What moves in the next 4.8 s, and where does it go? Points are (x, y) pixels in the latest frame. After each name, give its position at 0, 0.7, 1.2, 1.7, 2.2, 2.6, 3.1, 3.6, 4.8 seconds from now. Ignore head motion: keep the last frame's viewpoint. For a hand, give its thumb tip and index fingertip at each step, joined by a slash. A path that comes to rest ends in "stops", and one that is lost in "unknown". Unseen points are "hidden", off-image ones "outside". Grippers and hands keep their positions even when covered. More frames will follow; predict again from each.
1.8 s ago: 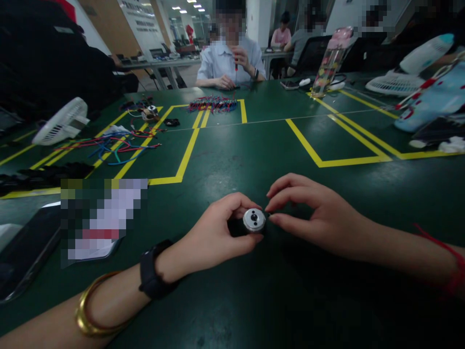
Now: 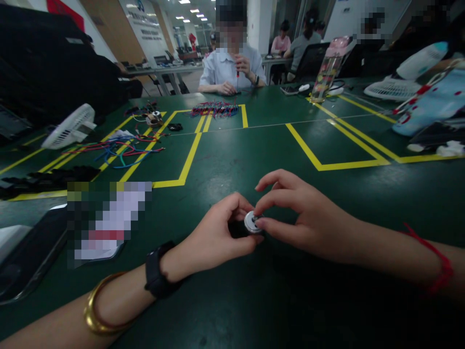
tiny dark metal gear: (256, 219) (279, 231) (279, 231) (266, 213) (255, 219) (256, 219) (256, 219) (278, 227) (254, 218)
right hand: (263, 223)/(258, 217) (288, 225)/(283, 219) (290, 228)/(282, 217) (274, 218)/(268, 215) (262, 222)/(255, 221) (289, 197)/(288, 203) (272, 219)/(266, 207) (284, 230)/(279, 226) (261, 221)/(253, 218)

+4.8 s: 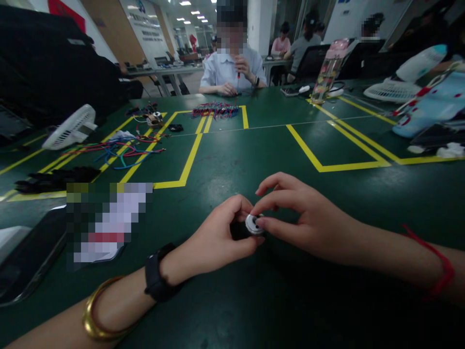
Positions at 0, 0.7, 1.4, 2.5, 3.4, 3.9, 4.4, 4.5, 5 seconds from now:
tiny dark metal gear: (255, 219) (256, 220) (254, 219) (281, 232) (253, 220) (256, 220) (256, 221) (256, 220) (277, 232)
right hand: (262, 222)/(254, 219) (294, 207)/(285, 199) (263, 223)/(256, 219) (289, 239)/(280, 225) (261, 227)/(253, 223) (293, 208)/(288, 208) (281, 226)/(272, 221) (272, 223)/(262, 210) (285, 235)/(279, 233)

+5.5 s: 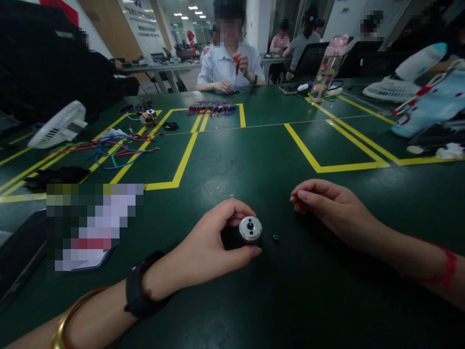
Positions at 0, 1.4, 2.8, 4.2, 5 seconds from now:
tiny dark metal gear: (275, 238) (252, 226) (275, 239) (252, 224) (252, 226)
right hand: (299, 193)/(293, 194) (287, 206)/(284, 208) (290, 211)/(282, 204) (274, 215)/(268, 211) (282, 220)/(279, 220)

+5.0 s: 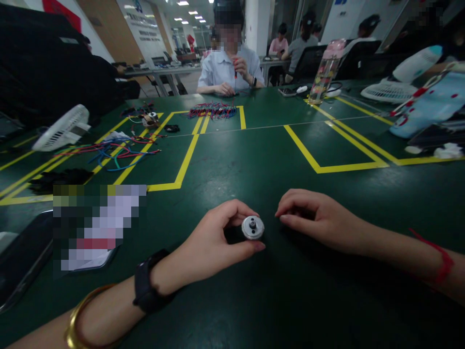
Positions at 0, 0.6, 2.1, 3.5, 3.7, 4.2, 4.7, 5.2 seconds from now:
tiny dark metal gear: (253, 225) (275, 228) (266, 215) (253, 225) (253, 224) (272, 236) stops
right hand: (282, 219)/(280, 219) (280, 232)/(277, 229) (272, 220)/(265, 216) (281, 222)/(276, 223) (264, 228)/(255, 217) (281, 241)/(274, 239) (292, 198)/(289, 199) (281, 242)/(274, 234)

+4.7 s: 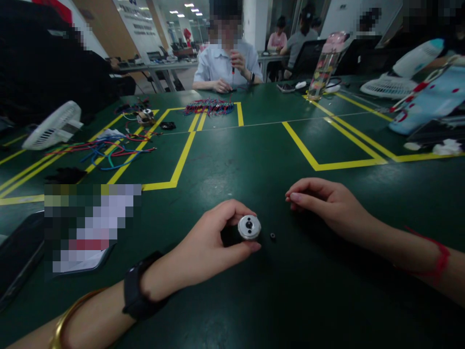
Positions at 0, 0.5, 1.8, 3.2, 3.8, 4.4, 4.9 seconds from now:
tiny dark metal gear: (272, 236) (271, 236) (251, 225) (276, 235) (276, 235) (249, 226) (251, 224)
right hand: (290, 197)/(288, 198) (279, 241)/(272, 233) (287, 209)/(281, 210) (289, 216)/(282, 210) (284, 241)/(273, 227) (259, 232)/(247, 229) (288, 215)/(281, 210)

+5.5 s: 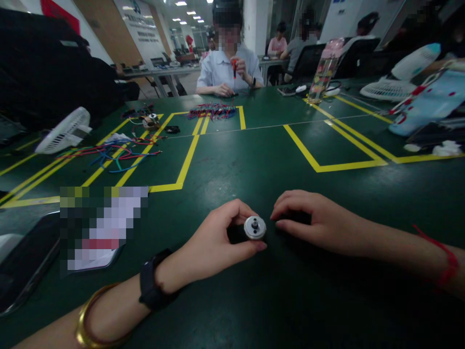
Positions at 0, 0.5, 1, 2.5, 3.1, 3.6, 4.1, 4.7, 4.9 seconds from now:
tiny dark metal gear: (255, 225) (275, 221) (278, 232) (252, 223) (254, 225) (253, 225) (279, 235) stops
right hand: (279, 227)/(273, 223) (279, 225)/(277, 222) (286, 229)/(281, 222) (259, 225)/(251, 224) (292, 203)/(291, 211) (263, 226)/(257, 215) (287, 239)/(281, 238) (293, 228)/(288, 220) (288, 246)/(280, 237)

